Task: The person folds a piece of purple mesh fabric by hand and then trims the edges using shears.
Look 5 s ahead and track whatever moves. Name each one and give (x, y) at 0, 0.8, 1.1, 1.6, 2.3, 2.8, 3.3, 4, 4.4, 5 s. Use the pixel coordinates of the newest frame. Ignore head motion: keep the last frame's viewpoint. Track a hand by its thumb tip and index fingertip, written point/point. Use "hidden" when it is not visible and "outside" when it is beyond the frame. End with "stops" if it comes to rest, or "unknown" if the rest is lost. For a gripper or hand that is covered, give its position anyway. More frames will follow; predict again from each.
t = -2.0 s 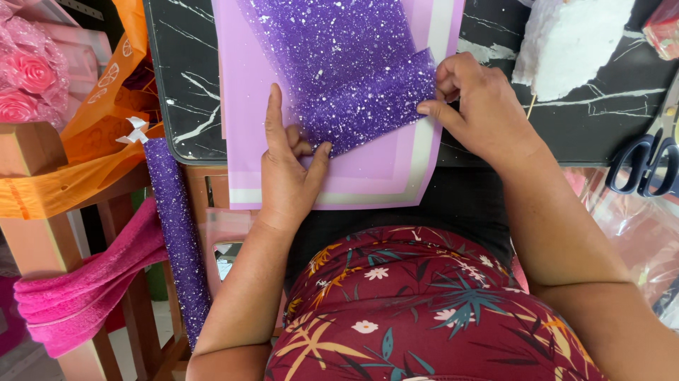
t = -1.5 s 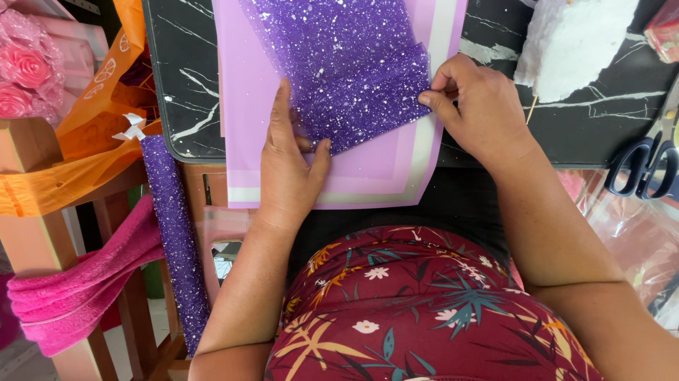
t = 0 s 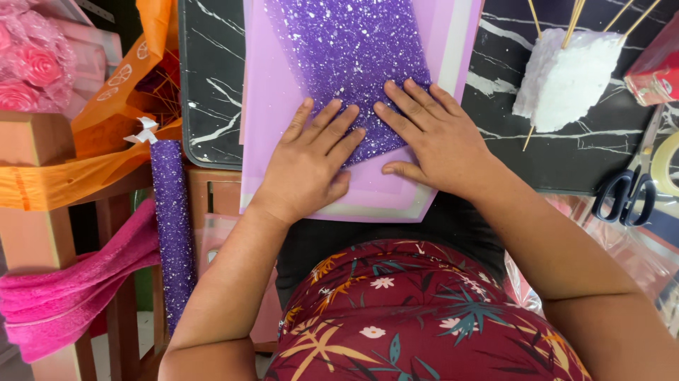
purple speckled mesh fabric piece: (355, 76) (355, 73) (351, 68) (352, 68) (350, 69) (350, 65) (345, 59) (340, 48) (341, 61) (352, 90)
left hand: (343, 170)/(363, 131) (333, 164)/(345, 148) (322, 156)/(313, 94) (319, 135)/(294, 81) (327, 134)/(349, 111) (332, 149)/(348, 105) (310, 131)/(329, 85) (306, 90)/(264, 29) (302, 128)/(303, 105) (325, 129)/(337, 102)
right hand: (385, 172)/(378, 105) (420, 155)/(404, 144) (414, 137)/(411, 101) (407, 112)/(430, 53) (395, 108)/(426, 46) (395, 134)/(385, 103) (401, 111)/(398, 88) (390, 62)/(405, 43) (435, 107)/(409, 63) (404, 147)/(392, 100)

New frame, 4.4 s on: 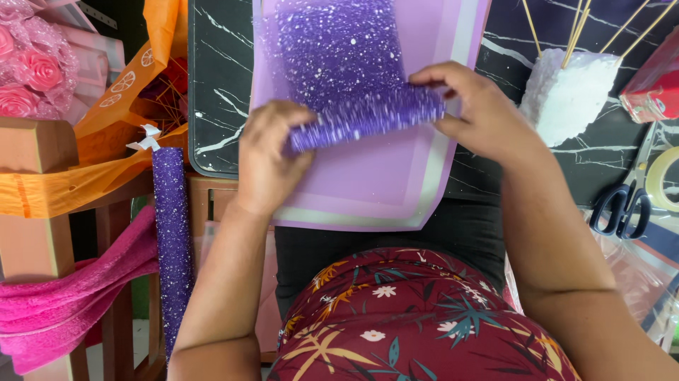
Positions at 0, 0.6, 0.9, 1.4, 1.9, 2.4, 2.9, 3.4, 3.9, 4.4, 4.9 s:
purple speckled mesh fabric piece: (348, 76) (359, 104) (373, 102) (367, 84) (381, 120) (378, 131) (375, 126) (376, 126) (375, 126) (371, 122) (377, 107)
left hand: (308, 140)/(311, 118) (334, 143)/(344, 115) (344, 102)/(332, 62) (344, 70)/(326, 6) unknown
right hand: (438, 122)/(414, 80) (408, 160)/(397, 114) (436, 160)/(423, 160) (387, 158)/(386, 83) (435, 228)/(430, 188) (445, 189)/(435, 131) (430, 190)/(441, 117) (431, 170)/(442, 116) (434, 167)/(427, 134) (432, 169)/(423, 145) (439, 189)/(417, 134)

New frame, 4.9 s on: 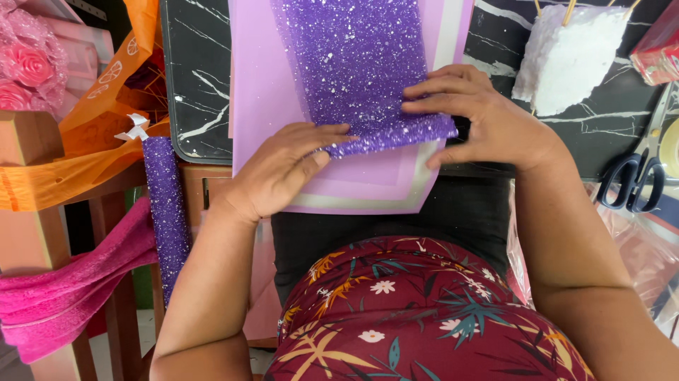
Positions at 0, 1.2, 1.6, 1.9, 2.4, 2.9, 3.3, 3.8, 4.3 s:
purple speckled mesh fabric piece: (361, 79) (357, 61) (358, 60) (360, 60) (360, 56) (355, 50) (352, 30) (359, 43) (361, 33)
left hand: (327, 155)/(352, 139) (312, 110)/(253, 40) (313, 104)/(272, 36) (318, 102)/(287, 37) (321, 106)/(348, 55) (323, 99)/(346, 51) (330, 124)/(342, 65) (333, 124)/(353, 101) (320, 71)/(294, 12)
right hand: (431, 166)/(406, 107) (411, 86)/(437, 59) (411, 83)/(437, 55) (411, 84)/(436, 54) (404, 84)/(425, 34) (375, 130)/(362, 53) (388, 97)/(372, 75) (424, 115)/(418, 73) (417, 72)/(436, 56)

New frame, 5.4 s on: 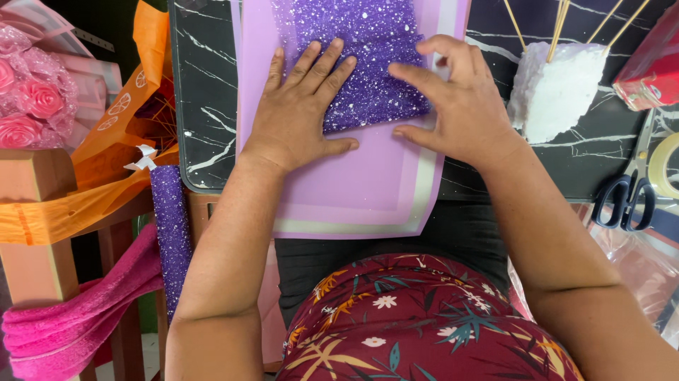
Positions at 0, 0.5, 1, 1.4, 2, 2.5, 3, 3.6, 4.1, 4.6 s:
purple speckled mesh fabric piece: (361, 64) (359, 71) (358, 66) (355, 55) (353, 51) (356, 48) (350, 49) (348, 59) (364, 50) (358, 45)
left hand: (356, 143)/(352, 57) (323, 151)/(355, 99) (317, 107)/(337, 71) (313, 73)/(280, 13) (308, 68)/(270, 3) (377, 73)/(369, 17) (369, 77)/(361, 23) (356, 67)/(340, 15) (357, 75)/(337, 35) (355, 74)/(350, 48)
right hand: (393, 132)/(398, 65) (416, 117)/(405, 94) (414, 94)/(416, 67) (404, 59)/(433, 19) (393, 51)/(425, 8) (392, 52)/(424, 12) (358, 62)/(357, 10) (370, 54)/(372, 0) (428, 28)/outside (462, 18)/outside

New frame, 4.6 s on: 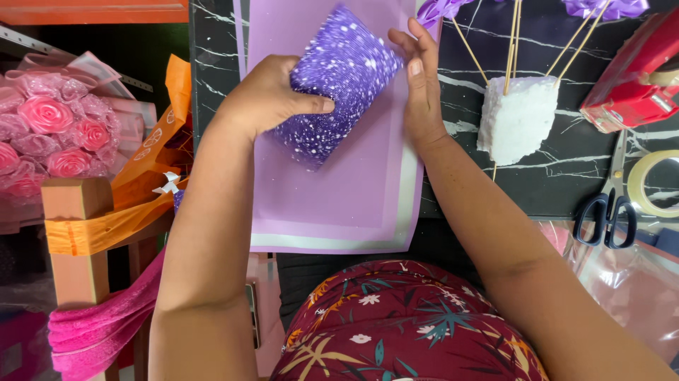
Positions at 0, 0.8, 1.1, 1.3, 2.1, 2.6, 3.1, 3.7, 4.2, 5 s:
purple speckled mesh fabric piece: (335, 87) (380, 224) (379, 250) (382, 243) (299, 179) (310, 182) (359, 254) (403, 243) (407, 228) (308, 159)
scissors with dark blue handles: (612, 193) (612, 193) (612, 193) (612, 193) (612, 193) (609, 196) (596, 310) (468, 265) (465, 242) (428, 331)
left hand: (333, 110)/(330, 89) (365, 232)/(340, 214) (363, 267)/(348, 247) (366, 271)/(357, 253) (282, 205)/(273, 167) (302, 213)/(269, 169) (336, 270)/(332, 260) (350, 265)/(356, 267) (401, 271)/(359, 254) (316, 209)/(288, 146)
right hand: (416, 63)/(413, 23) (393, 224)/(396, 202) (397, 249)/(396, 228) (415, 233)/(408, 224) (613, 214)/(629, 204) (598, 215)/(625, 195) (618, 324)/(567, 256) (420, 272)/(435, 217) (414, 247)/(449, 204) (447, 333)/(407, 260)

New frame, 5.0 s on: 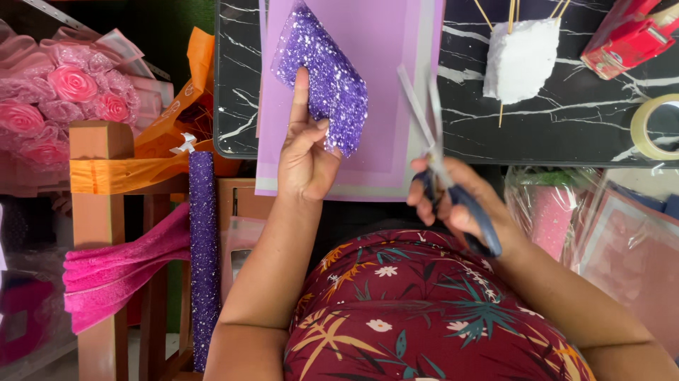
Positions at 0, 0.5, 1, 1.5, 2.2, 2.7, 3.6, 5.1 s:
scissors with dark blue handles: (440, 175) (407, 190) (406, 186) (406, 184) (403, 179) (404, 182) (404, 197) (394, 185)
left hand: (330, 125)/(305, 73) (334, 124)/(311, 74) (330, 129)/(311, 77) (332, 130)/(306, 79) (326, 138)/(290, 84) (332, 145)/(299, 88) (340, 145)/(306, 89) (348, 143)/(320, 82)
right hand: (457, 212)/(417, 166) (426, 229)/(392, 179) (422, 228)/(392, 178) (418, 225)/(391, 178) (430, 218)/(391, 178) (432, 225)/(388, 179) (426, 243)/(385, 194) (421, 228)/(415, 185)

